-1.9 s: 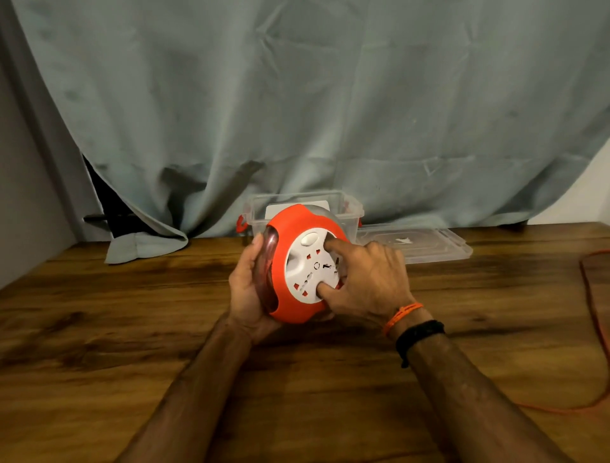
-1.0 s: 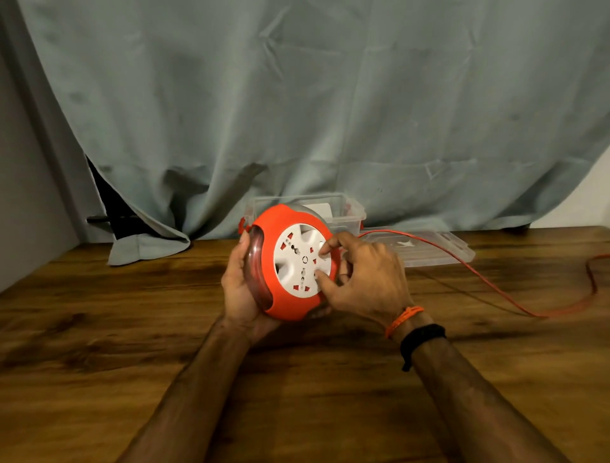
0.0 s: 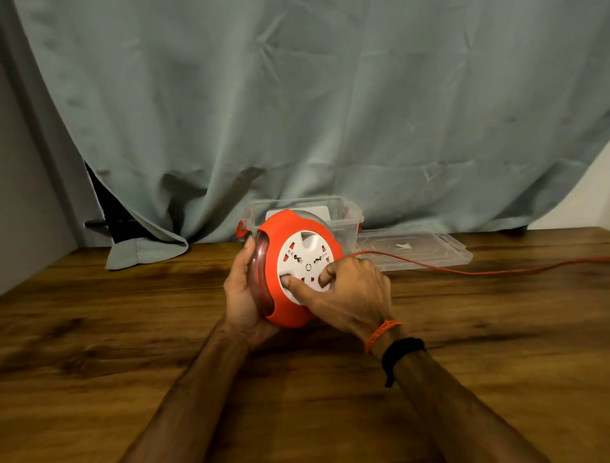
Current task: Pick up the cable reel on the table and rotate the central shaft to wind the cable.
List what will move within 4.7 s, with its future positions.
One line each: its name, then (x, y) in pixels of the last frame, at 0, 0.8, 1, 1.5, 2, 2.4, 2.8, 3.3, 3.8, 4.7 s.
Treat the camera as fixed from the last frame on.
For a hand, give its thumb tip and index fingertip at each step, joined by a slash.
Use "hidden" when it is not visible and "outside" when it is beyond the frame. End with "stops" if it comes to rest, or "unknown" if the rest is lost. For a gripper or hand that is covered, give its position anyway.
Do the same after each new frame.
left hand: (259, 240)/(304, 239) (272, 244)/(322, 253) (272, 242)/(318, 246) (259, 237)/(306, 239) (267, 243)/(316, 249) (274, 244)/(319, 247) (259, 239)/(305, 239) (260, 241)/(310, 245) (274, 245)/(320, 248) (252, 239)/(302, 239)
right hand: (285, 276)/(323, 286) (322, 286)/(314, 242) (306, 297)/(327, 261) (289, 279)/(324, 283) (326, 285)/(308, 238) (312, 297)/(326, 257) (284, 274)/(325, 288) (325, 280)/(316, 236) (321, 293)/(323, 251) (308, 278)/(319, 257)

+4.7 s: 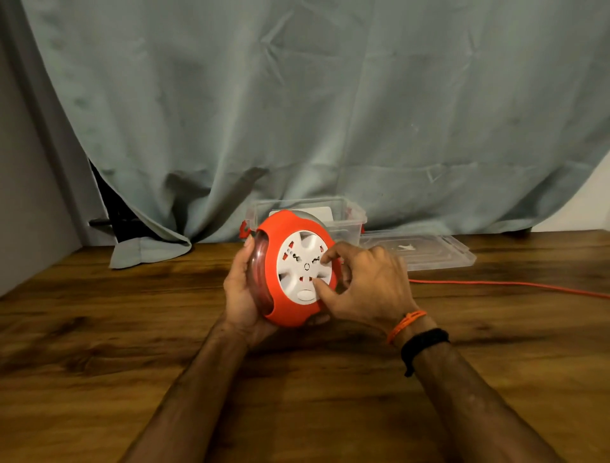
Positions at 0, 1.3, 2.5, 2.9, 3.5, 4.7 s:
right hand: (312, 279)/(323, 258) (294, 261)/(325, 302) (293, 274)/(324, 285) (297, 253)/(300, 287) (307, 291)/(321, 246) (301, 271)/(323, 267)

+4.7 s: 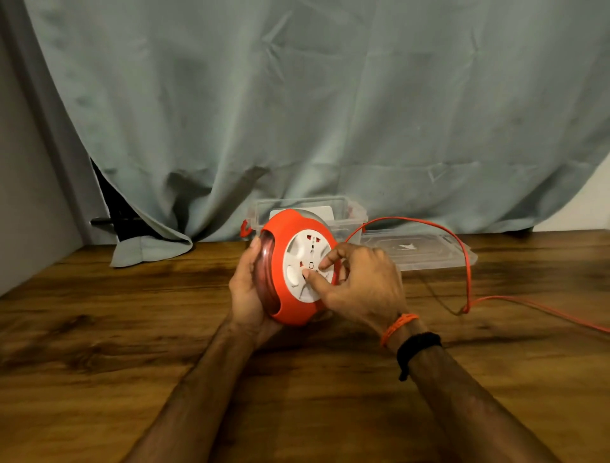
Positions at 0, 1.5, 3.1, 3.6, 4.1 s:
right hand: (301, 269)/(323, 266) (306, 280)/(322, 257) (310, 275)/(322, 261) (310, 289)/(324, 243) (294, 263)/(309, 288)

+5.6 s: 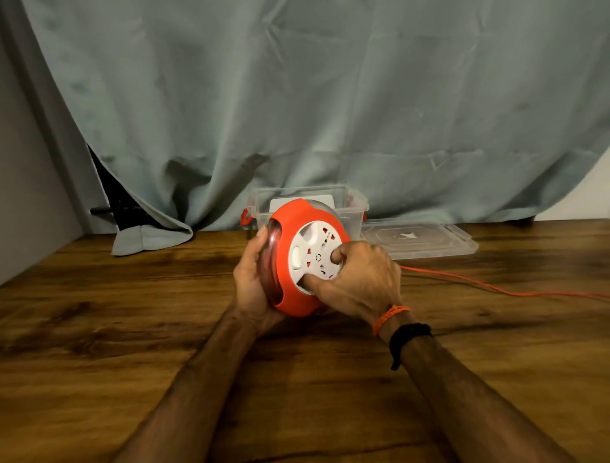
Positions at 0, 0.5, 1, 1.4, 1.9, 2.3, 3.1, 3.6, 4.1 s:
right hand: (298, 272)/(329, 255) (297, 249)/(327, 271) (320, 275)/(319, 227) (310, 278)/(330, 241) (292, 250)/(302, 271) (316, 264)/(324, 226) (292, 257)/(327, 289) (299, 252)/(324, 269) (316, 280)/(326, 239)

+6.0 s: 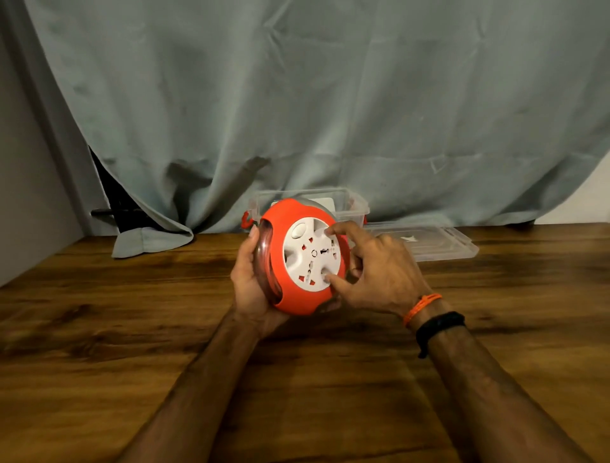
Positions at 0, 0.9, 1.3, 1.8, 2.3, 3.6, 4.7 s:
orange and white cable reel: (302, 256) (309, 258) (312, 256) (303, 259) (309, 264) (321, 271) (305, 188)
left hand: (267, 228)/(315, 228) (271, 232)/(308, 227) (281, 232)/(320, 228) (270, 231)/(323, 232) (277, 234)/(329, 241) (290, 236)/(336, 241) (251, 137)/(320, 139)
right hand: (324, 272)/(327, 230) (303, 275)/(339, 259) (309, 270)/(343, 271) (342, 272)/(317, 225) (332, 270)/(319, 226) (398, 302)/(412, 284) (418, 139)/(412, 149)

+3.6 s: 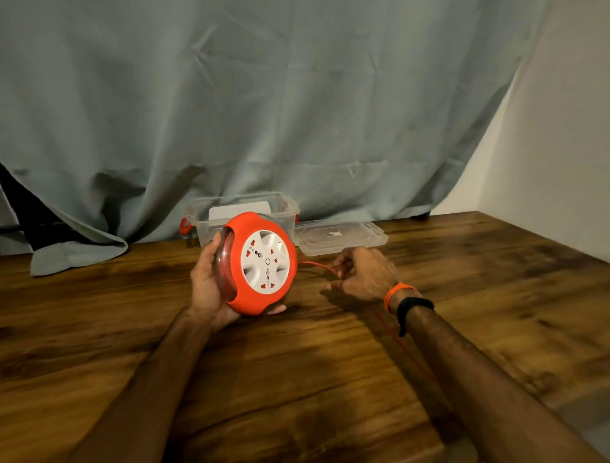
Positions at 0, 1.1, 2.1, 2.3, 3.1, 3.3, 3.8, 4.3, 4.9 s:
orange and white cable reel: (256, 263) (234, 194) (221, 248) (224, 256) (241, 253) (243, 252) (239, 251) (248, 257) (242, 245)
left hand: (227, 236)/(268, 237) (185, 155)/(245, 154) (176, 228)/(225, 216) (181, 237)/(227, 225) (207, 230)/(250, 230) (209, 231)/(251, 226) (210, 231)/(259, 231) (219, 233)/(265, 236) (215, 223)/(260, 217)
right hand: (323, 284)/(333, 268) (323, 153)/(321, 160) (281, 235)/(293, 222) (272, 243)/(267, 218) (253, 265)/(258, 232) (244, 265)/(270, 249) (253, 256)/(268, 246) (273, 256)/(251, 224) (236, 256)/(280, 251)

